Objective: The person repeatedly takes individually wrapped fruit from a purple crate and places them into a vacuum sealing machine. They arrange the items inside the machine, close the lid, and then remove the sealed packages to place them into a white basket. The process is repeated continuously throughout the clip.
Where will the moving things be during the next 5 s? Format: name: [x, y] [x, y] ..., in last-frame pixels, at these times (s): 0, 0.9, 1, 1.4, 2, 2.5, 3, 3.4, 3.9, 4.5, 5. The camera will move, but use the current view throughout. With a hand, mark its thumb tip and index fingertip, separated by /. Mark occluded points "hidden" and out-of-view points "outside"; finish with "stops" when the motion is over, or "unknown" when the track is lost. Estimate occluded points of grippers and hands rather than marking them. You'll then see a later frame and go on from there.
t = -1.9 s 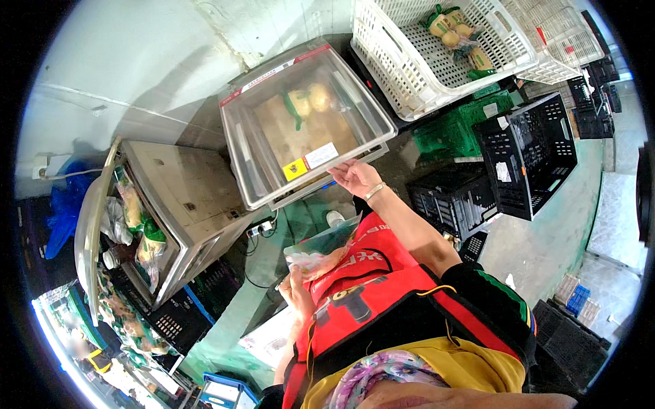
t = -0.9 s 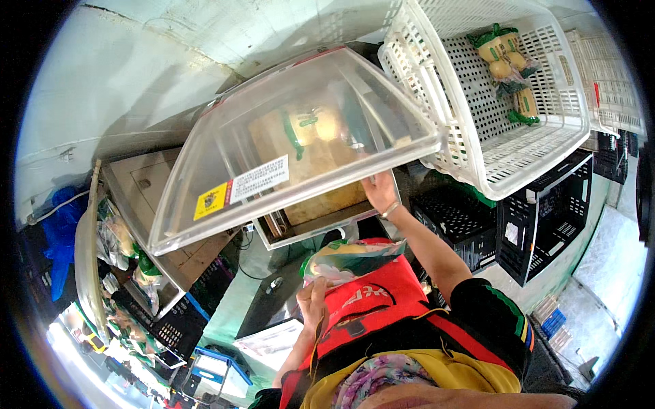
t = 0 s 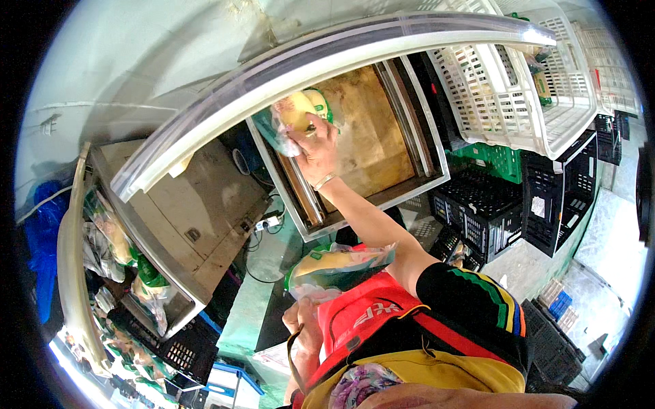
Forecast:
green-trimmed bag with two round pieces: [295, 115] [293, 132] [293, 132] [293, 132] [293, 132] [293, 132] [293, 132] [293, 132] [290, 130] [288, 110] [387, 226]
green-trimmed bag with one long piece: [333, 269] [360, 194] [356, 195] [363, 170] [362, 168] [364, 167] [363, 166] [371, 162] [375, 154] [383, 153] [382, 150]
left hand: [304, 298]/[319, 303] [334, 197]/[346, 203] [336, 189]/[346, 197] [380, 121]/[375, 132] [386, 118]/[379, 130] [387, 119]/[378, 131] [376, 129]/[369, 133] [383, 124]/[375, 130] [339, 119]/[326, 105] [285, 116]/[282, 121] [432, 284]/[440, 282]
right hand: [299, 147]/[291, 135] [428, 210]/[431, 202] [422, 210]/[427, 202] [419, 173]/[426, 169] [420, 175]/[422, 171] [426, 180]/[427, 163] [419, 183]/[420, 165] [420, 186]/[421, 166] [430, 189]/[426, 173] [446, 186]/[441, 180] [424, 196]/[389, 206]

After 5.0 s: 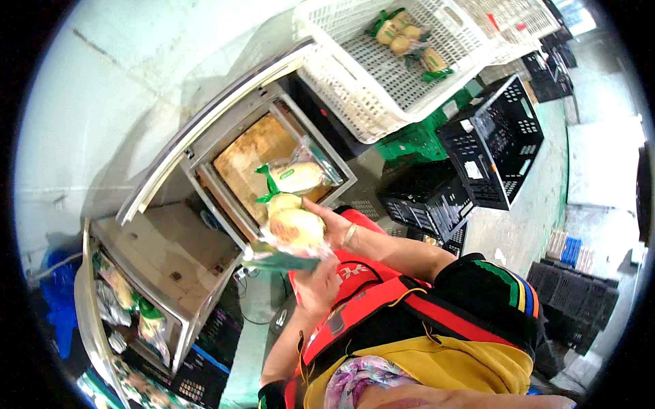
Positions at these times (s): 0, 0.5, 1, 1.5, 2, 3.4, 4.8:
clear sealer lid with yellow sticker: [210, 123] [210, 123] [266, 160] [261, 171] [268, 169] [252, 195] [252, 195]
green-trimmed bag with two round pieces: [292, 230] [429, 128] [403, 42] [390, 42] [391, 30] hidden hidden
green-trimmed bag with two round pieces: hidden hidden hidden hidden hidden [326, 378] [301, 370]
left hand: [331, 263]/[334, 260] [192, 80]/[186, 67] [277, 205]/[265, 191] [303, 214]/[291, 200] [304, 207]/[293, 194] [363, 364]/[367, 372] [307, 373]/[311, 378]
right hand: [305, 199]/[284, 215] [458, 110]/[428, 101] [399, 38]/[405, 29] [382, 45]/[393, 37] [394, 13]/[398, 3] [326, 194]/[335, 182] [332, 186]/[340, 177]

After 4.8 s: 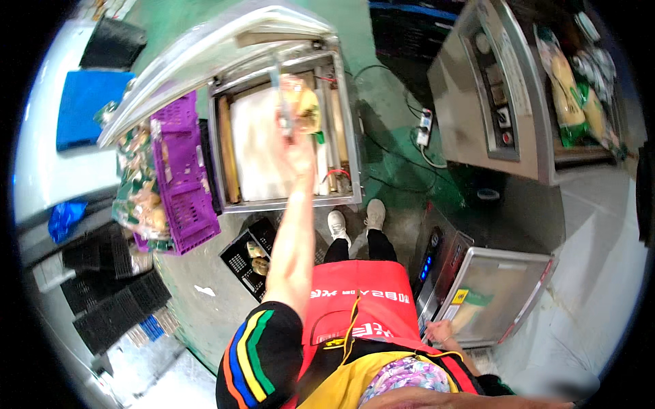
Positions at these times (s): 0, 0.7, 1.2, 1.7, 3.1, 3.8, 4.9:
green-trimmed bag with two round pieces: [299, 105] [350, 117] [360, 104] stops
flower-printed bag with short produce piece: hidden hidden [152, 96] [152, 96] [84, 199] [133, 227] [263, 161]
flower-printed bag with round produce piece: hidden hidden [137, 219] [154, 235] [147, 237] stops
flower-printed bag with long produce piece: hidden hidden [140, 186] [150, 195] hidden [147, 193] [147, 193]
left hand: [297, 125]/[281, 115] [315, 173]/[309, 155] [146, 211]/[142, 210] [151, 236]/[152, 233] [74, 239]/[70, 233] [113, 265]/[119, 252] [261, 186]/[268, 176]
right hand: [428, 322]/[426, 332] [427, 316]/[430, 317] [226, 172]/[227, 166] [173, 165]/[166, 153] [63, 254]/[66, 245] [82, 179]/[88, 184] [252, 124]/[262, 125]

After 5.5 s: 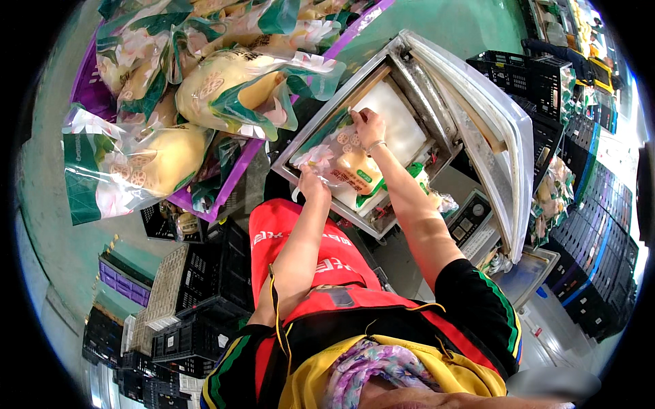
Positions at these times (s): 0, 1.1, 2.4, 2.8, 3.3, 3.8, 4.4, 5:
clear domed sealer lid: [491, 123] [491, 123] [491, 123] [491, 123] [468, 132] [380, 143] stops
green-trimmed bag with two round pieces: [434, 198] [434, 198] [434, 205] [443, 303] [341, 290] [270, 270] [327, 247] [352, 261]
flower-printed bag with short produce piece: [343, 162] [340, 167] [365, 172] stops
left hand: [302, 163]/[310, 159] [298, 159]/[304, 151] [367, 220]/[363, 203] [411, 267]/[410, 246] [330, 298]/[330, 263] [261, 285]/[267, 259] [316, 260]/[313, 241] [342, 267]/[338, 247]
right hand: [353, 113]/[359, 117] [343, 132]/[331, 111] [435, 194]/[436, 188] [445, 304]/[445, 292] [499, 206]/[498, 188] [382, 217]/[402, 203] [376, 213]/[394, 201] [374, 211]/[392, 199]

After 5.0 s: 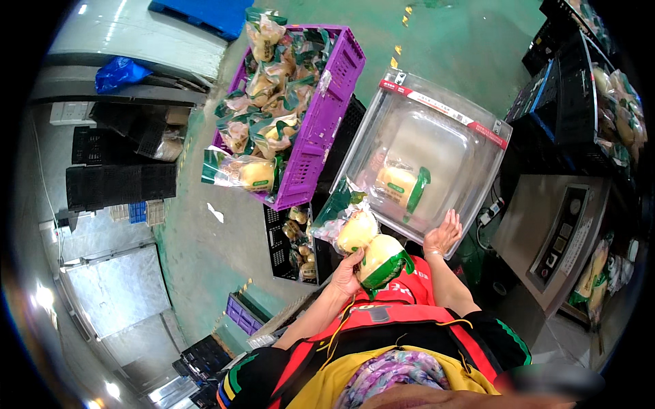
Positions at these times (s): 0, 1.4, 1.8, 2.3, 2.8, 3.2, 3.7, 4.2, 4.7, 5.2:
green-trimmed bag with two round pieces: [363, 240] [388, 211] [381, 217] [380, 234] [397, 339] [376, 388] outside outside [350, 398] [349, 390]
flower-printed bag of pale produce: [264, 36] [265, 26] [266, 27] [183, 35] [386, 240] [398, 358] [400, 377] [402, 377] [400, 381] [396, 390]
left hand: [360, 250]/[370, 242] [275, 35]/[259, 30] [257, 34]/[256, 36] [164, 31]/[170, 37] [363, 195]/[368, 193] [417, 342]/[414, 341] [423, 370]/[421, 367] [419, 374]/[420, 370] [415, 381]/[416, 378] [414, 395]/[415, 389]
right hand: [438, 228]/[451, 211] [384, 231]/[395, 208] [376, 235]/[388, 217] [380, 246]/[390, 224] [384, 341]/[407, 327] [369, 384]/[382, 382] outside outside [344, 399]/[348, 400] [350, 391]/[343, 394]

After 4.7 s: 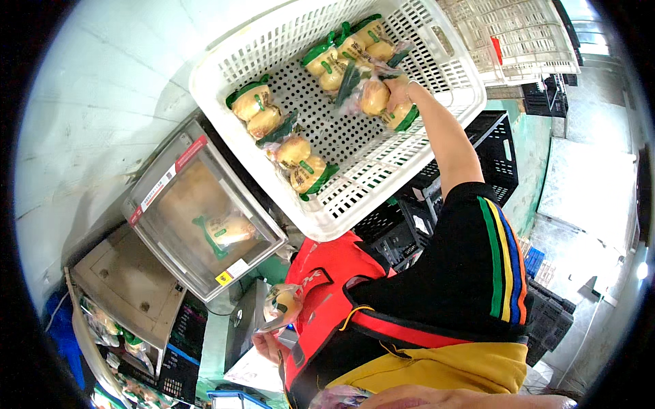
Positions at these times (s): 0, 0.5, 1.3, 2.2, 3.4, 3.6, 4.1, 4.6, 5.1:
green-trimmed bag with two round pieces: [381, 100] [379, 104] [390, 96] [383, 113] stops
flower-printed bag of pale produce: [279, 306] [282, 293] [300, 282] [277, 317] [248, 408] [248, 406] outside [258, 407] [258, 381]
left hand: [263, 331]/[263, 332] [258, 316]/[259, 321] [281, 309]/[284, 310] [261, 344]/[264, 346] [248, 405]/[243, 405] [245, 401]/[245, 400] outside outside [253, 393]/[252, 387]
right hand: [392, 111]/[385, 93] [377, 111]/[391, 92] [389, 105]/[398, 79] [314, 221]/[304, 217] outside outside [240, 408]/[238, 405] [252, 391]/[249, 388] [257, 364]/[255, 366]

